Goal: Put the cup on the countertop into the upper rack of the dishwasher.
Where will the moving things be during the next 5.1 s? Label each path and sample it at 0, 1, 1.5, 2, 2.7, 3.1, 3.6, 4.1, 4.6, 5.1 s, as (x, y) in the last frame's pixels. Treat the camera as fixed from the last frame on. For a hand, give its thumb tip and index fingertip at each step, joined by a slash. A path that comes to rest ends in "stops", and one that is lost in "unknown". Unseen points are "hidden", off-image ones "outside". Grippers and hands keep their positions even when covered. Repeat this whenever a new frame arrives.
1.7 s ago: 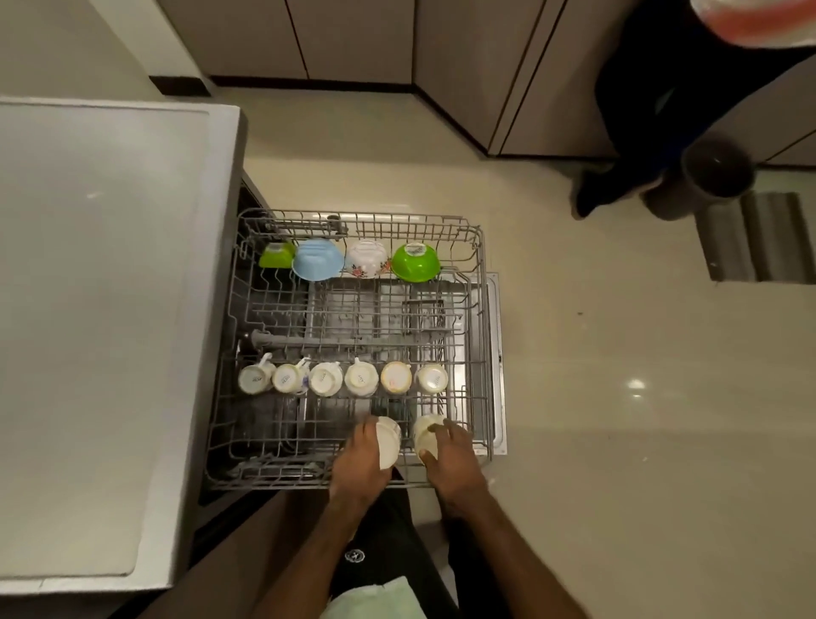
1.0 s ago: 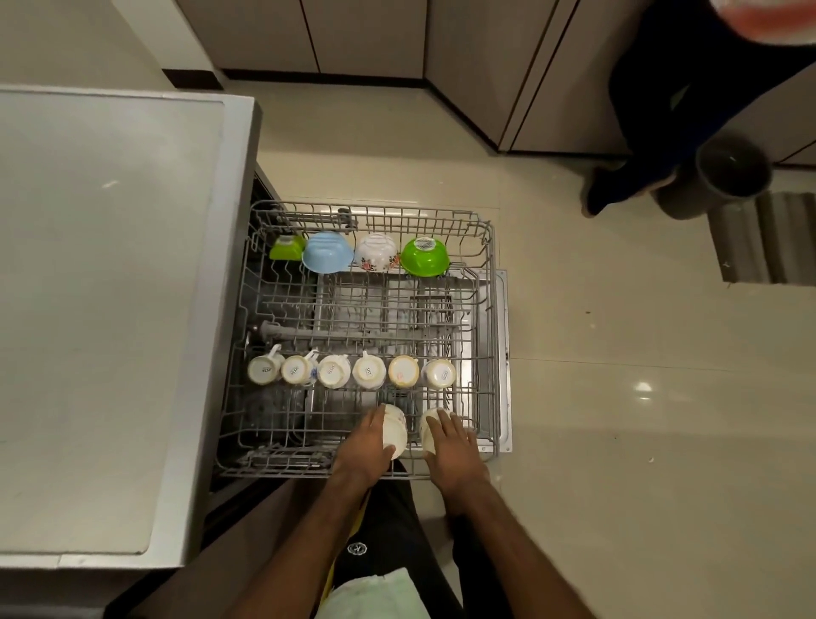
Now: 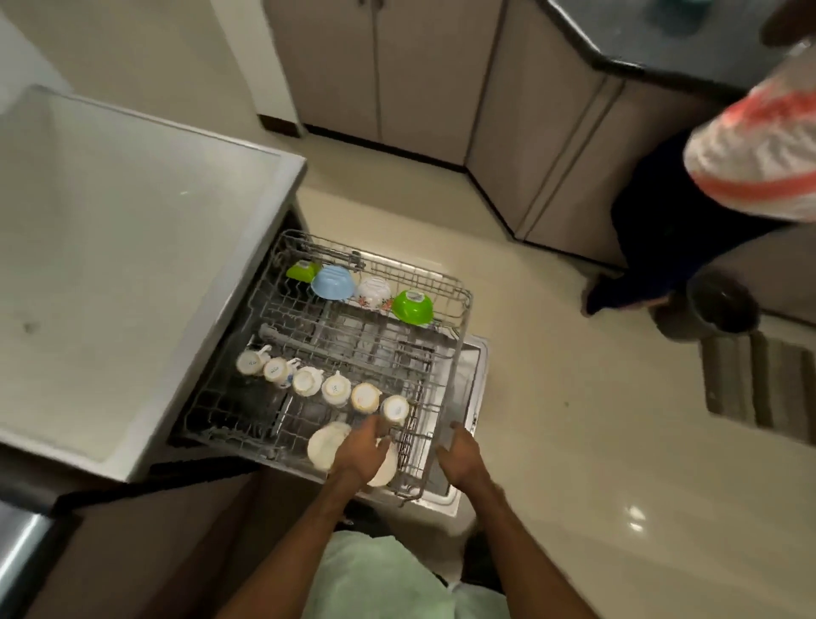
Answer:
grey wire dishwasher rack with cups and bowls: (331, 361) (331, 361) (331, 361) (347, 363) (336, 358) (297, 345) (248, 330) (265, 335) (260, 332) (235, 319)
left hand: (388, 437)/(385, 426) (403, 421)/(397, 420) (462, 413)/(462, 406) (418, 459)/(437, 446) (395, 466)/(419, 443) (351, 448)/(378, 429) (297, 404)/(303, 408) (346, 365)/(314, 366) (337, 374)/(310, 355) (282, 366)/(256, 338)
right hand: (443, 450)/(454, 432) (464, 374)/(463, 376) (477, 355)/(478, 361) (453, 332)/(459, 345) (446, 324)/(449, 342) (405, 306)/(413, 329) (351, 297)/(352, 312) (356, 344)/(333, 324) (344, 338)/(321, 331) (303, 320)/(268, 315)

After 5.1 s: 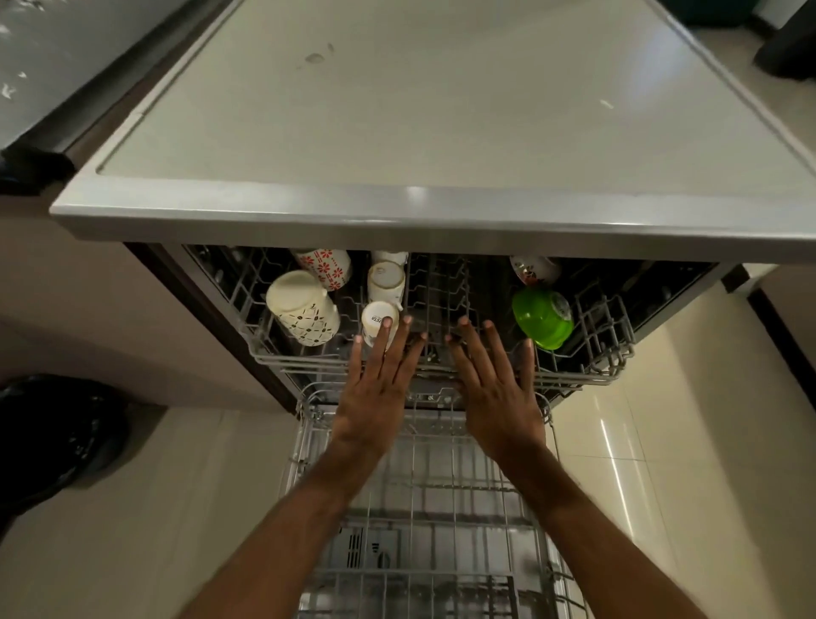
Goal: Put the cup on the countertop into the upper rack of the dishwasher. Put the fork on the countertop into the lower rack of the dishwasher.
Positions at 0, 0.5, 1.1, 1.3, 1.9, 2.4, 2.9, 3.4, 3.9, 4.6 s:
grey wire dishwasher rack with cups and bowls: (436, 294) (436, 286) (439, 287) (425, 307) stops
left hand: (388, 386)/(412, 328) (394, 336)/(421, 282) (396, 328)/(423, 282) (399, 333)/(424, 285) (370, 421)/(369, 348) outside unknown
right hand: (473, 391)/(457, 332) (472, 337)/(457, 284) (469, 332)/(456, 280) (469, 336)/(459, 282) (436, 402)/(449, 335) outside outside outside outside outside

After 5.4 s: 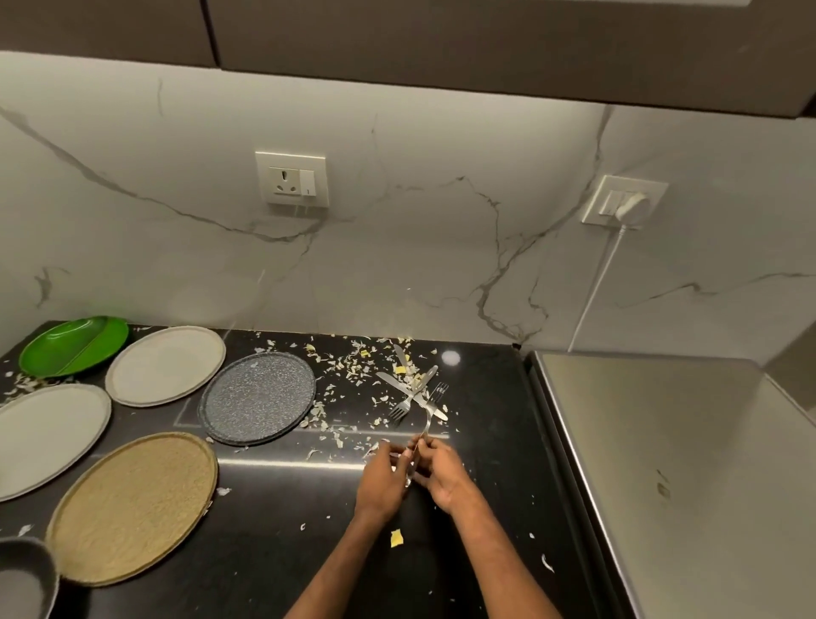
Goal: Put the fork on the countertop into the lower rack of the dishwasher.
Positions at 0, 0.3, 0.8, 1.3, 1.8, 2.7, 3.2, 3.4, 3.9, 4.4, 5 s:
steel fork: (427, 419) (443, 466) outside outside outside outside outside outside outside outside outside
left hand: (410, 452)/(408, 454) (430, 501)/(434, 500) outside outside outside outside outside outside outside outside outside
right hand: (415, 447)/(408, 442) (432, 478)/(423, 474) outside outside outside outside outside outside outside outside outside

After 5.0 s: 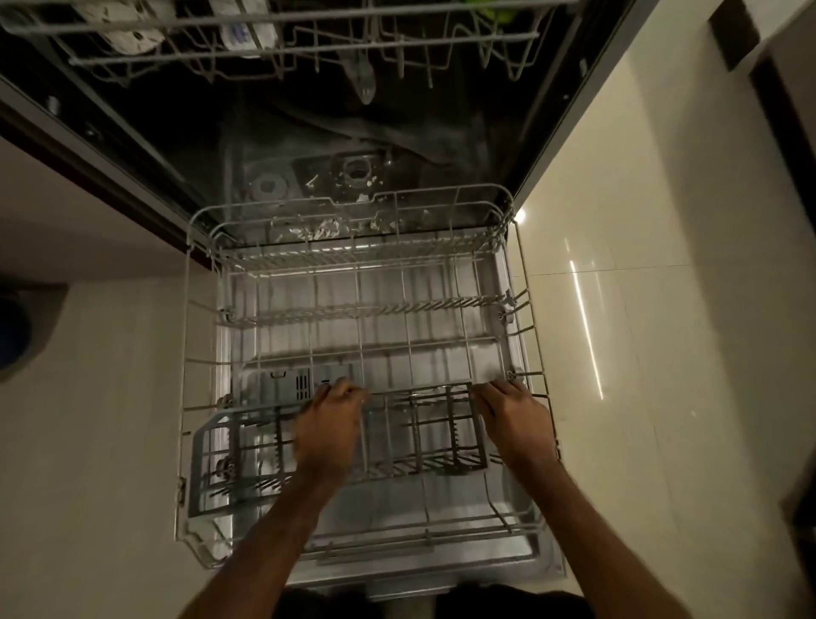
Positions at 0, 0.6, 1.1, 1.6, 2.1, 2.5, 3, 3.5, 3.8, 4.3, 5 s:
left hand: (353, 425)/(365, 408) (360, 423)/(367, 404) (359, 417)/(363, 402) (355, 421)/(365, 399) (353, 430)/(364, 400) (317, 468)/(329, 440) unknown
right hand: (480, 405)/(477, 396) (479, 395)/(481, 390) (479, 399)/(478, 391) (476, 405)/(478, 397) (477, 406)/(475, 383) (487, 456)/(481, 419) outside/(50, 524) unknown

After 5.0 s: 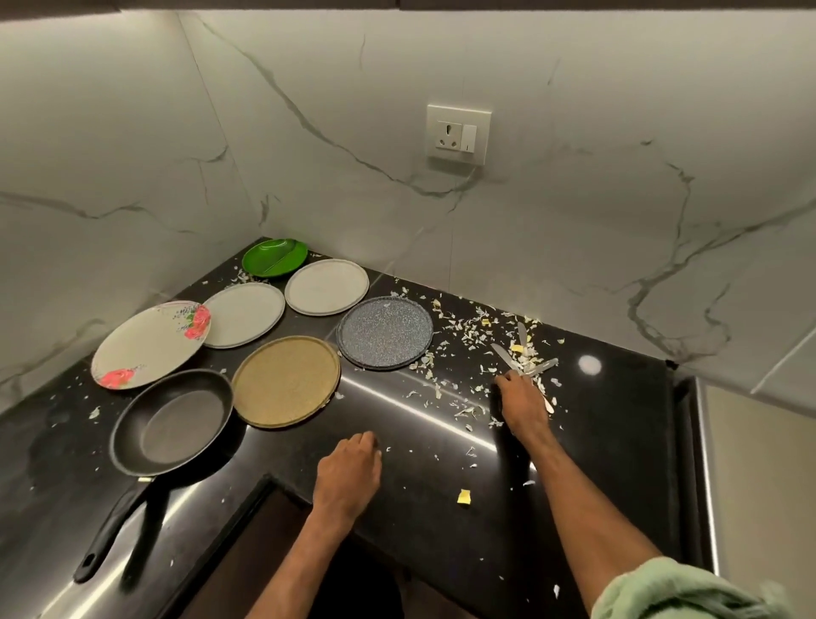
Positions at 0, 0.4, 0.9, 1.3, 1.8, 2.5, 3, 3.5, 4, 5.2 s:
steel fork: (532, 373) (500, 406) (538, 537) outside outside hidden hidden hidden outside outside
left hand: (380, 447)/(376, 446) (425, 451)/(423, 451) (488, 553)/(497, 512) outside outside unknown
right hand: (496, 391)/(494, 380) (510, 413)/(496, 405) (579, 543)/(547, 539) outside outside unknown

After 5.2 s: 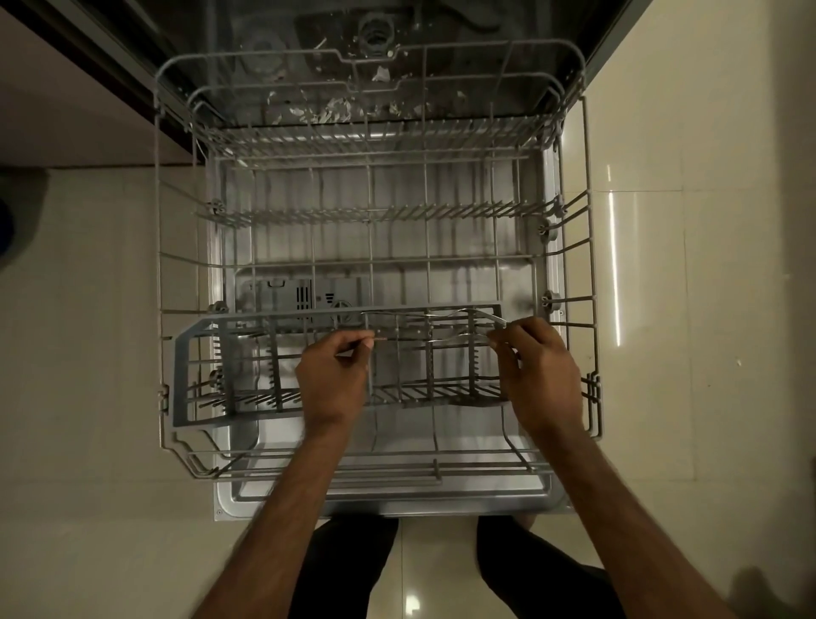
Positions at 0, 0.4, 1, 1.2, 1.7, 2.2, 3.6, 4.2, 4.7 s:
steel fork: (431, 338) (430, 332) (430, 330) (431, 330) (432, 332) (433, 332) (448, 338) hidden hidden
left hand: (369, 340)/(373, 330) (370, 333)/(373, 325) (369, 330)/(372, 323) (370, 329)/(370, 322) (372, 331)/(370, 332) (379, 325)/(368, 336) (398, 419)/(394, 390) unknown
right hand: (496, 344)/(494, 336) (497, 343)/(494, 334) (497, 343)/(497, 331) (499, 343)/(500, 329) (501, 348)/(498, 334) (498, 351)/(495, 333) (523, 403)/(526, 368) unknown

